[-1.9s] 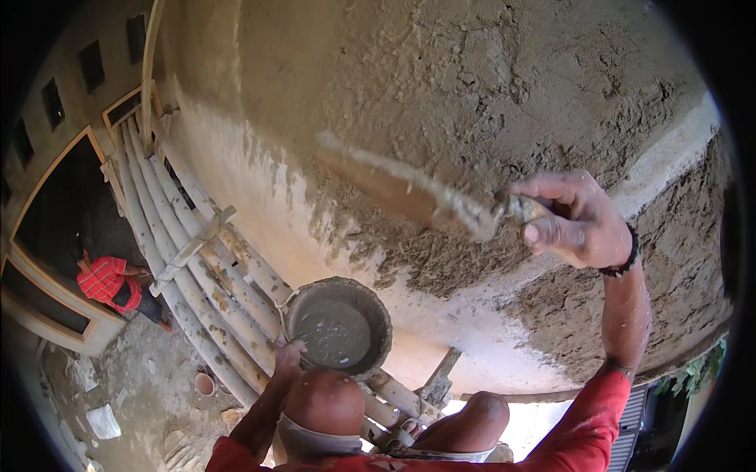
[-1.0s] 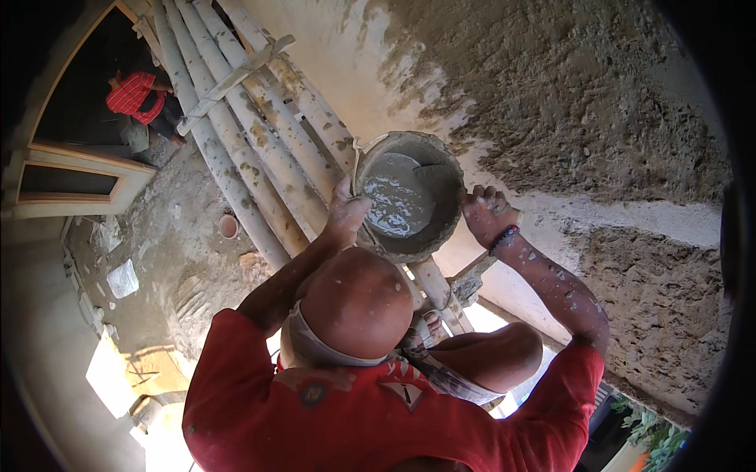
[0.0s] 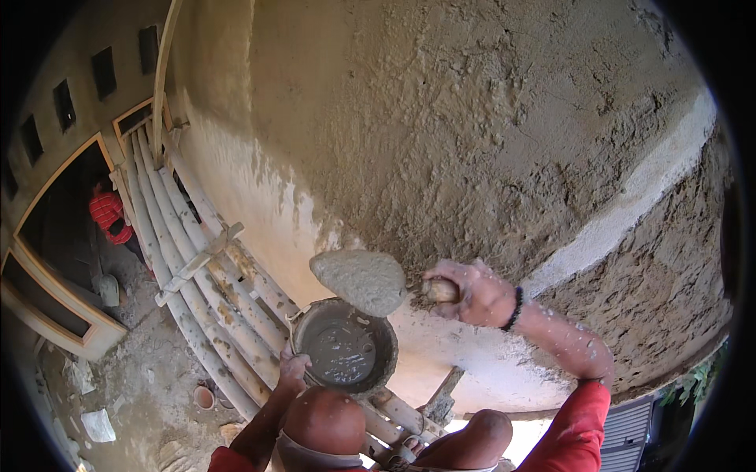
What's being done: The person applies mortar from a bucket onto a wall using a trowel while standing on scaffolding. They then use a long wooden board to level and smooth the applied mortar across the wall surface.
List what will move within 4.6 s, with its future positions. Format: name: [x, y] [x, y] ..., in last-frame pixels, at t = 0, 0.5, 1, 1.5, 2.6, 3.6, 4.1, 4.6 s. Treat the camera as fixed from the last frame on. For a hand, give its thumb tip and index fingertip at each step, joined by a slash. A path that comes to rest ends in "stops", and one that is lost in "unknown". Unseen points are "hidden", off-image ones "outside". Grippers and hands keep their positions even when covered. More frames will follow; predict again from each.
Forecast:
wooden-handled trowel: [376, 283] [529, 55] [388, 319] [357, 367] [529, 216] [357, 365] [354, 351] [404, 295]
left hand: [309, 361]/[308, 343] [308, 362]/[306, 347] [312, 364]/[310, 337] [321, 362]/[323, 336] [302, 357]/[301, 346] [317, 362]/[319, 339] [314, 361]/[316, 335] [306, 361]/[304, 335]
right hand: [437, 310]/[432, 280] [574, 98]/[569, 87] [440, 320]/[433, 308] [389, 371]/[381, 362] [585, 250]/[584, 232] [390, 368]/[383, 359] [395, 365]/[386, 349] [479, 309]/[474, 284]

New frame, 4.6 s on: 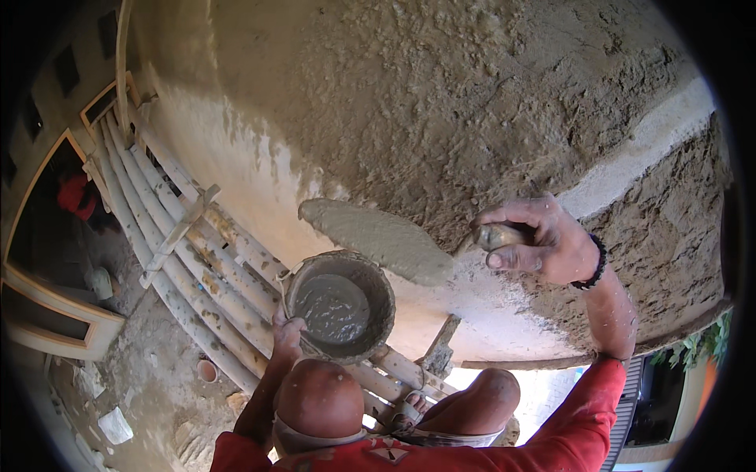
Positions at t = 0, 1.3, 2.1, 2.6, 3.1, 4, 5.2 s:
mortar bucket with wire handle: [339, 307] [339, 293] [329, 296] [330, 294] [288, 275] [347, 151] [256, 104]
wooden-handled trowel: [402, 244] [352, 271] [328, 291] [335, 243] hidden [390, 239] outside
left hand: [300, 322]/[295, 295] [318, 329]/[312, 314] [308, 326]/[301, 316] [305, 325]/[303, 312] [254, 334]/[249, 308] [261, 257]/[230, 202] [148, 223]/[160, 148]
right hand: [487, 259]/[479, 230] [367, 285]/[366, 280] [366, 293]/[362, 292] [406, 265]/[397, 231] unknown

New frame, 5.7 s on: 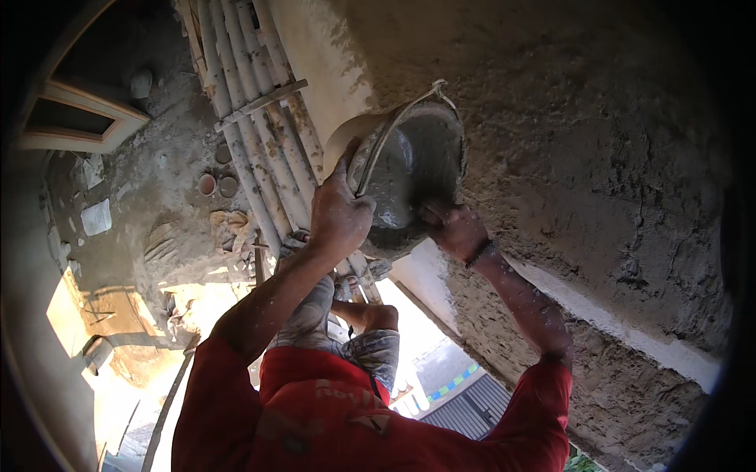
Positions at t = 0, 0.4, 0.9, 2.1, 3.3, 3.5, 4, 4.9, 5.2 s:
mortar bucket with wire handle: [402, 177] [377, 158] [339, 172] [429, 230] [473, 271] [485, 267] [473, 238] [525, 267] [532, 255]
wooden-handled trowel: [413, 210] [397, 170] [661, 126] [490, 274] [459, 279] [461, 288] [611, 363] [543, 254] [479, 272]
left hand: [357, 202]/[349, 145] [329, 193]/[326, 158] [297, 209]/[296, 181] [384, 246]/[383, 214] [423, 295]/[438, 250] [434, 293]/[444, 244] [407, 283]/[399, 223] [471, 304]/[494, 234] [470, 295]/[492, 216]
right hand: [429, 229]/[423, 206] [459, 227]/[457, 186] [645, 141]/[649, 135] [507, 316]/[518, 288] [473, 309]/[473, 294] [479, 321]/[482, 299] [610, 370]/[629, 344] [535, 295]/[542, 277] [501, 310]/[504, 281]

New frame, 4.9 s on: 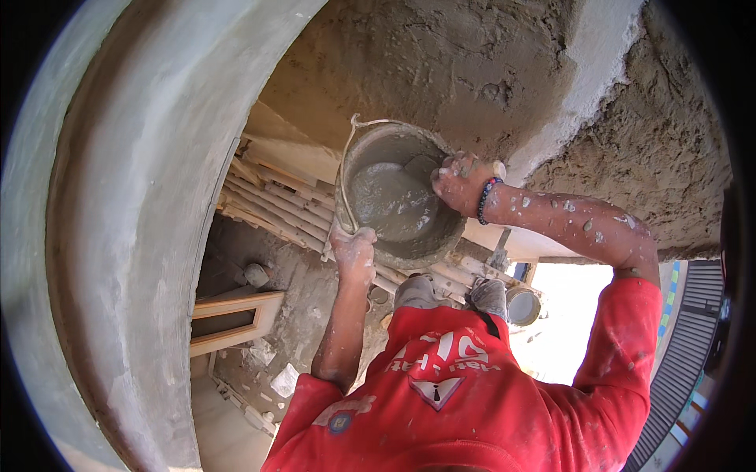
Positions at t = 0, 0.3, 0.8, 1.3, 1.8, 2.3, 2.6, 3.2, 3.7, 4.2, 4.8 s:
mortar bucket with wire handle: [399, 195] [396, 187] [360, 208] [361, 212] [416, 194] [437, 206] [435, 215] [448, 221] [468, 230] [451, 226] [445, 242]
wooden-handled trowel: [423, 172] [403, 214] [346, 191] [376, 18] [433, 192] [436, 206] [457, 216] [488, 192] [469, 242] [463, 221] [520, 152]
left hand: [373, 233]/[359, 204] [366, 231]/[351, 202] [336, 251]/[323, 244] [340, 254]/[321, 240] [383, 231]/[368, 200] [404, 244]/[390, 215] [404, 254]/[390, 226] [416, 254]/[407, 227] [437, 256]/[428, 230] [423, 259]/[410, 233] [422, 268]/[412, 244]
right hand: [454, 190]/[447, 178] [446, 217]/[434, 202] [414, 176]/[389, 145] [425, 34]/[414, 8] [467, 202]/[463, 192] [493, 227]/[482, 209] [533, 221]/[520, 195] [548, 207]/[535, 186] [507, 255]/[504, 245] [518, 247]/[508, 220] [577, 185]/[572, 158]

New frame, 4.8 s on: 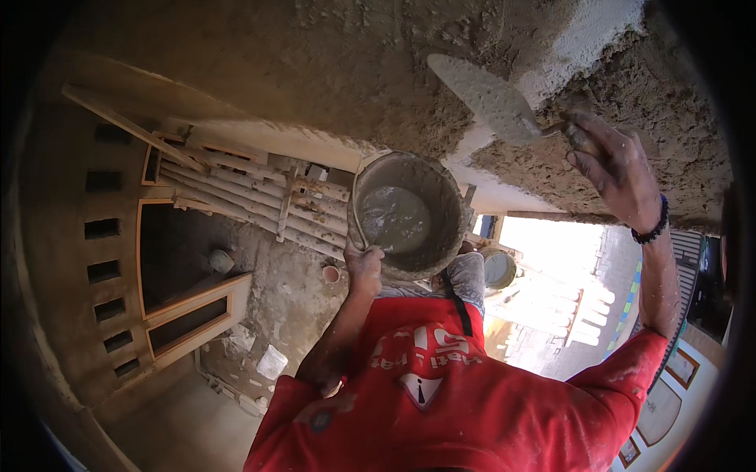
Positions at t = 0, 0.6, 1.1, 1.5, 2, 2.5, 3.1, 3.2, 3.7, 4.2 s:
mortar bucket with wire handle: [406, 216] [429, 205] [410, 200] [393, 209] [415, 208] [420, 194] [367, 175] [361, 177] [389, 186] [445, 154]
wooden-handled trowel: [502, 106] [440, 205] [416, 199] [429, 182] [445, 182] [428, 213] [377, 172] [378, 185] [521, 23] [483, 123]
left hand: [382, 251]/[367, 222] [405, 234]/[390, 207] [380, 240]/[362, 213] [369, 249]/[350, 223] [382, 243]/[369, 216] [387, 233]/[370, 196] [333, 241]/[303, 206] [329, 245]/[299, 208] [352, 240]/[331, 202] [405, 212]/[384, 144]
right hand: [580, 153]/[574, 118] [475, 217]/[470, 206] [472, 227]/[460, 202] [490, 169]/[481, 146] [492, 195]/[479, 179] [468, 225]/[456, 207] [530, 196]/[508, 138] [567, 196]/[535, 123] [653, 98]/[631, 39] [525, 159]/[519, 146]

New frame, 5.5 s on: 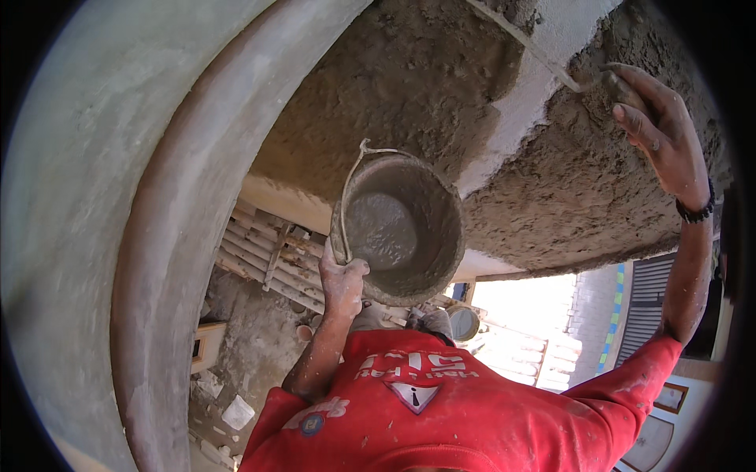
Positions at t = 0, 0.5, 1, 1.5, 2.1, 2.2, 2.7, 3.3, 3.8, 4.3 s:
mortar bucket with wire handle: [398, 230] [416, 215] [399, 212] [356, 223] [358, 222] [359, 218] [347, 208] [297, 227] [317, 231] [335, 213]
wooden-handled trowel: [537, 53] [441, 198] [390, 231] [357, 206] [385, 188] [381, 181] [353, 234] [297, 231] [356, 148] [348, 231]
left hand: [364, 264]/[353, 228] [389, 256]/[377, 212] [366, 257]/[345, 219] [330, 271]/[301, 241] [331, 266]/[308, 234] [334, 261]/[312, 226] [325, 261]/[296, 227] [285, 278]/[254, 260] [292, 288]/[263, 269] [323, 268]/[292, 255]
right hand: [607, 119]/[606, 79] [476, 219]/[471, 207] [443, 248]/[431, 223] [439, 176]/[427, 151] [439, 189]/[422, 173] [429, 192]/[411, 177] [396, 235]/[388, 221] [369, 218]/[355, 186] [391, 160]/[385, 137] [346, 245]/[349, 243]

